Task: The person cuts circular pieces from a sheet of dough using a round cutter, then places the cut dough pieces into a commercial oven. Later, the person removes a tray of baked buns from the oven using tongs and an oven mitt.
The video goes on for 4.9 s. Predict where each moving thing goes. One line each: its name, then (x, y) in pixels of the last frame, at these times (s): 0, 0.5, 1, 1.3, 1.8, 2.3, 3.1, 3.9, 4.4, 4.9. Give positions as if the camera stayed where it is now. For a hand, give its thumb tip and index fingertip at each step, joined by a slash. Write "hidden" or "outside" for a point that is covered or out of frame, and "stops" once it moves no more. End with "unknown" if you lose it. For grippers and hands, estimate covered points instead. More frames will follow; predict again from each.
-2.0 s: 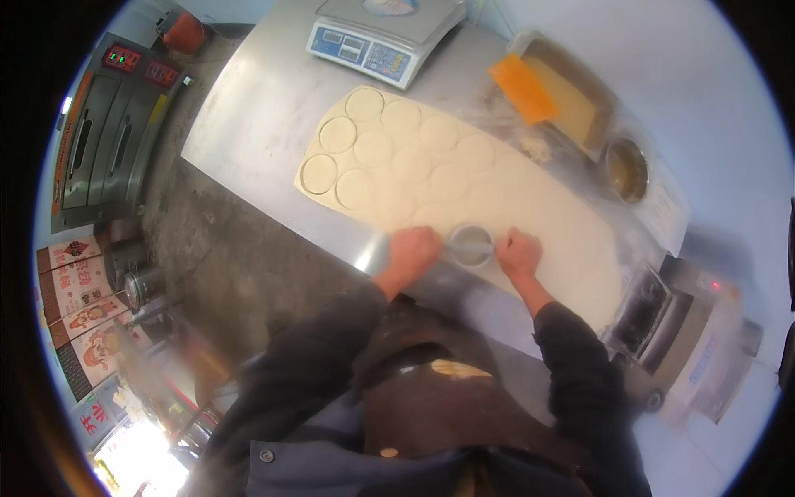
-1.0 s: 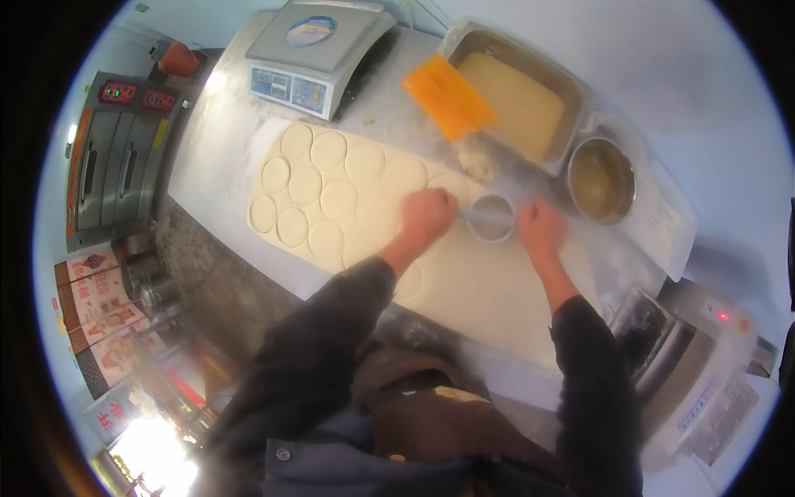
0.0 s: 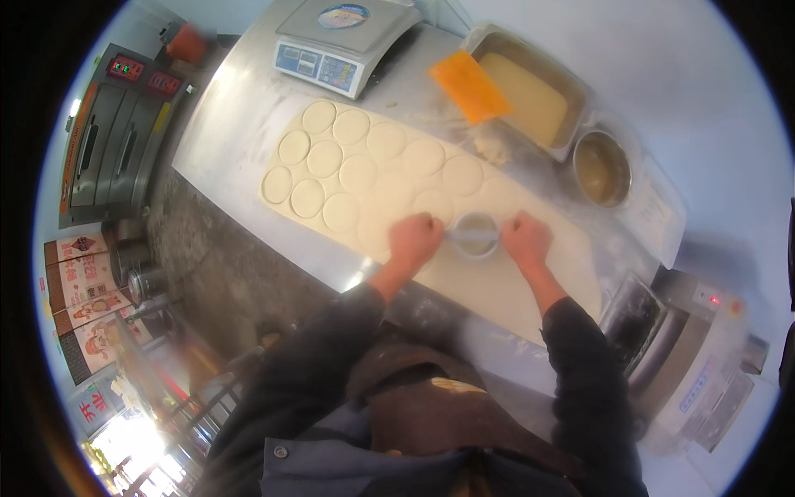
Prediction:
round metal dough cutter with handles: (475, 235) (475, 233) (475, 238) (459, 275) (457, 271) (453, 269) (534, 220) (531, 221) (505, 247) (505, 249)
left hand: (436, 219)/(428, 230) (437, 218)/(428, 226) (433, 218)/(425, 229) (418, 265)/(410, 274) (416, 264)/(410, 274) (417, 271)/(409, 281) (502, 201)/(490, 210) (501, 204)/(488, 212) (473, 231)/(462, 242) (470, 234)/(459, 243)
right hand: (510, 220)/(517, 228) (510, 223)/(514, 232) (512, 229)/(517, 237) (493, 260)/(500, 266) (492, 255)/(497, 262) (486, 256)/(493, 262) (568, 212)/(570, 220) (563, 218)/(565, 223) (542, 236)/(545, 243) (537, 238)/(542, 245)

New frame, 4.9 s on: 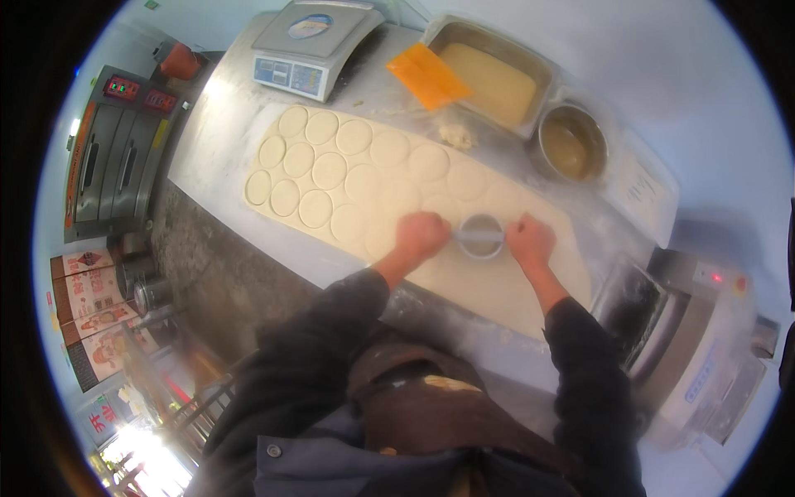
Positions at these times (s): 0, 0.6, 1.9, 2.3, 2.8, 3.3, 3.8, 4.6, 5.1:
round metal dough cutter with handles: (481, 236) (481, 241) (469, 276) (465, 281) (487, 281) (536, 222) (538, 221) (522, 258) (513, 250)
left hand: (443, 222)/(434, 233) (443, 229)/(434, 240) (430, 273)/(423, 281) (429, 277)/(421, 287) (448, 278)/(439, 288) (502, 212)/(492, 222) (505, 210)/(495, 222) (486, 258)/(476, 266) (479, 246)/(469, 255)
right hand: (515, 223)/(521, 231) (517, 231)/(522, 239) (503, 256)/(508, 263) (500, 262)/(506, 269) (526, 260)/(533, 267) (568, 202)/(571, 209) (568, 201)/(571, 207) (552, 237)/(558, 243) (544, 227)/(549, 235)

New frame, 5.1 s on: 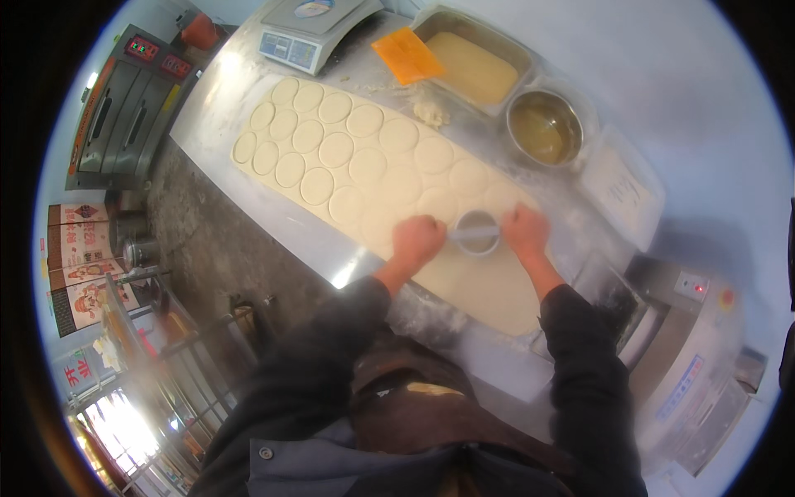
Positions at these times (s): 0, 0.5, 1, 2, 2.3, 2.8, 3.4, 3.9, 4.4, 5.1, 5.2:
round metal dough cutter with handles: (476, 232) (476, 236) (457, 279) (467, 283) (525, 245) (530, 237) (529, 239) (498, 267) (499, 264) (492, 297) (486, 304)
left hand: (439, 223)/(431, 233) (440, 225)/(431, 236) (420, 276)/(413, 285) (431, 277)/(424, 288) (493, 231)/(483, 241) (497, 220)/(487, 231) (497, 225)/(487, 236) (463, 258)/(455, 268) (465, 254)/(457, 264) (455, 289)/(447, 297) (449, 296)/(441, 304)
right hand: (512, 214)/(516, 222) (511, 221)/(516, 229) (493, 256)/(498, 264) (508, 261)/(514, 269) (560, 229)/(564, 236) (562, 223)/(565, 230) (563, 227)/(565, 234) (534, 249)/(537, 256) (534, 248)/(538, 255) (530, 278)/(535, 286) (523, 284)/(527, 292)

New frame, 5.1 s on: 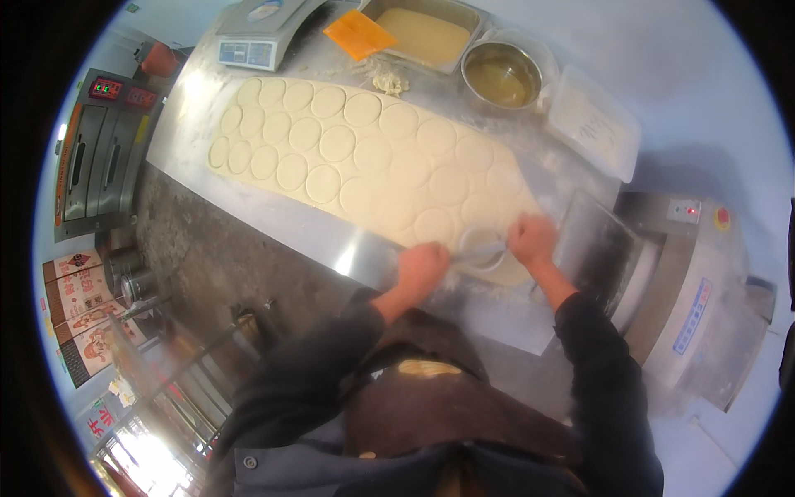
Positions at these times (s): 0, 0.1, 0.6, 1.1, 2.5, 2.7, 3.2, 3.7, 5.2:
round metal dough cutter with handles: (481, 250) (477, 259) (469, 257) (471, 258) (508, 263) (524, 234) (525, 218) (519, 226) (506, 258)
left hand: (442, 248)/(436, 258) (437, 256)/(431, 266) (432, 255)/(426, 265) (433, 254)/(427, 265) (478, 263)/(465, 272) (496, 226)/(484, 238) (493, 212)/(483, 227) (487, 221)/(478, 234) (472, 258)/(464, 269)
right hand: (516, 225)/(522, 233) (510, 232)/(515, 240) (502, 232)/(507, 240) (503, 233)/(509, 241) (543, 240)/(547, 248) (557, 213)/(561, 220) (552, 194)/(556, 202) (547, 203)/(550, 208) (532, 232)/(538, 240)

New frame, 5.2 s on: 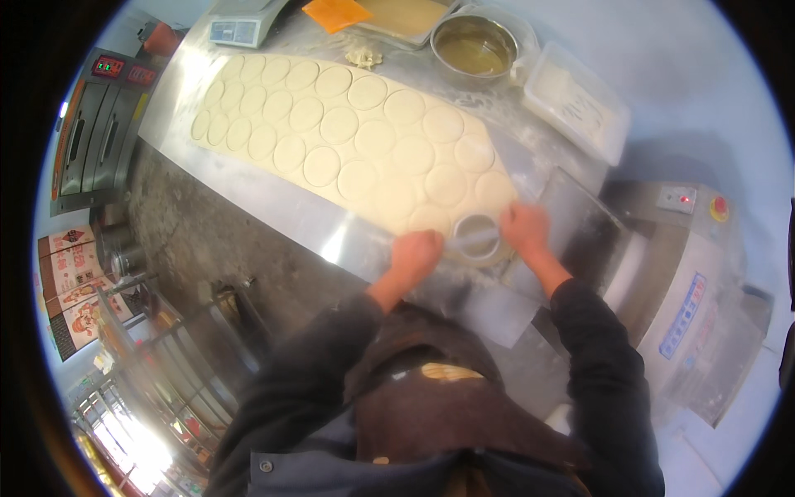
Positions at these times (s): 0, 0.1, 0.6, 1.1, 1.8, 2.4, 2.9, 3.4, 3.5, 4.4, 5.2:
round metal dough cutter with handles: (476, 236) (473, 238) (488, 250) (575, 172) hidden hidden hidden hidden hidden hidden hidden
upper steel oven door: (84, 137) (84, 137) (84, 137) (84, 137) (84, 137) (84, 137) (84, 137) (84, 137) (84, 137) (79, 152) (78, 157)
left hand: (437, 233)/(429, 246) (436, 238)/(429, 251) (454, 263)/(443, 265) (370, 233)/(349, 205) (176, 233)/(191, 234) (110, 213)/(111, 216) (121, 197)/(123, 199) (86, 147)/(85, 149) (77, 141)/(76, 143) (93, 133)/(91, 134) (102, 133)/(101, 133)
right hand: (506, 210)/(512, 219) (505, 213)/(511, 222) (522, 267)/(526, 261) (575, 205)/(584, 196) (243, 153)/(246, 139) (77, 162)/(80, 173) unknown

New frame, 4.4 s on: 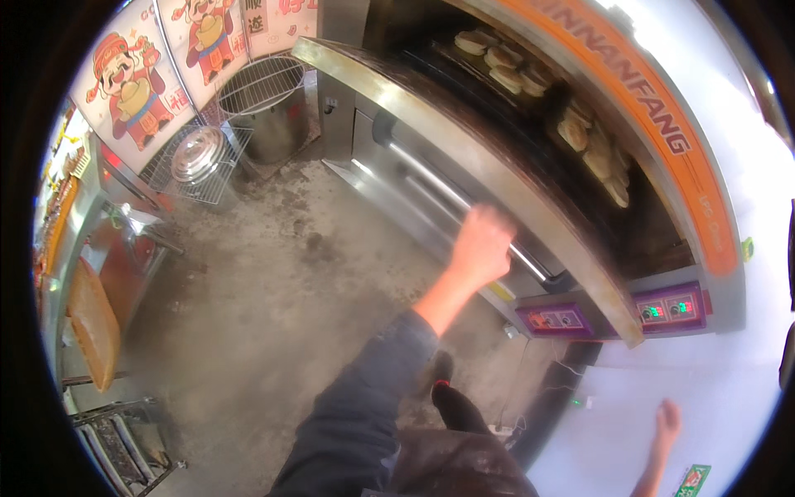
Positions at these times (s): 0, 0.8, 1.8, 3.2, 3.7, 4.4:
upper steel oven door: (466, 186) (449, 183) hidden hidden (503, 177) (503, 177)
cream oven mitt: hidden hidden (142, 461) (129, 424) (101, 319) (385, 106)
long metal tongs: hidden hidden hidden (145, 256) (89, 323) (315, 203)
left hand: (500, 248)/(505, 235) (477, 256)/(482, 246) (183, 470)/(184, 466) (153, 449)/(156, 445) (137, 349)/(141, 340) (407, 136)/(408, 139)
right hand: (659, 411)/(667, 401) (542, 442)/(542, 435) (252, 293)/(255, 292) (144, 251)/(147, 249) (108, 348)/(106, 328) (376, 318)/(399, 272)

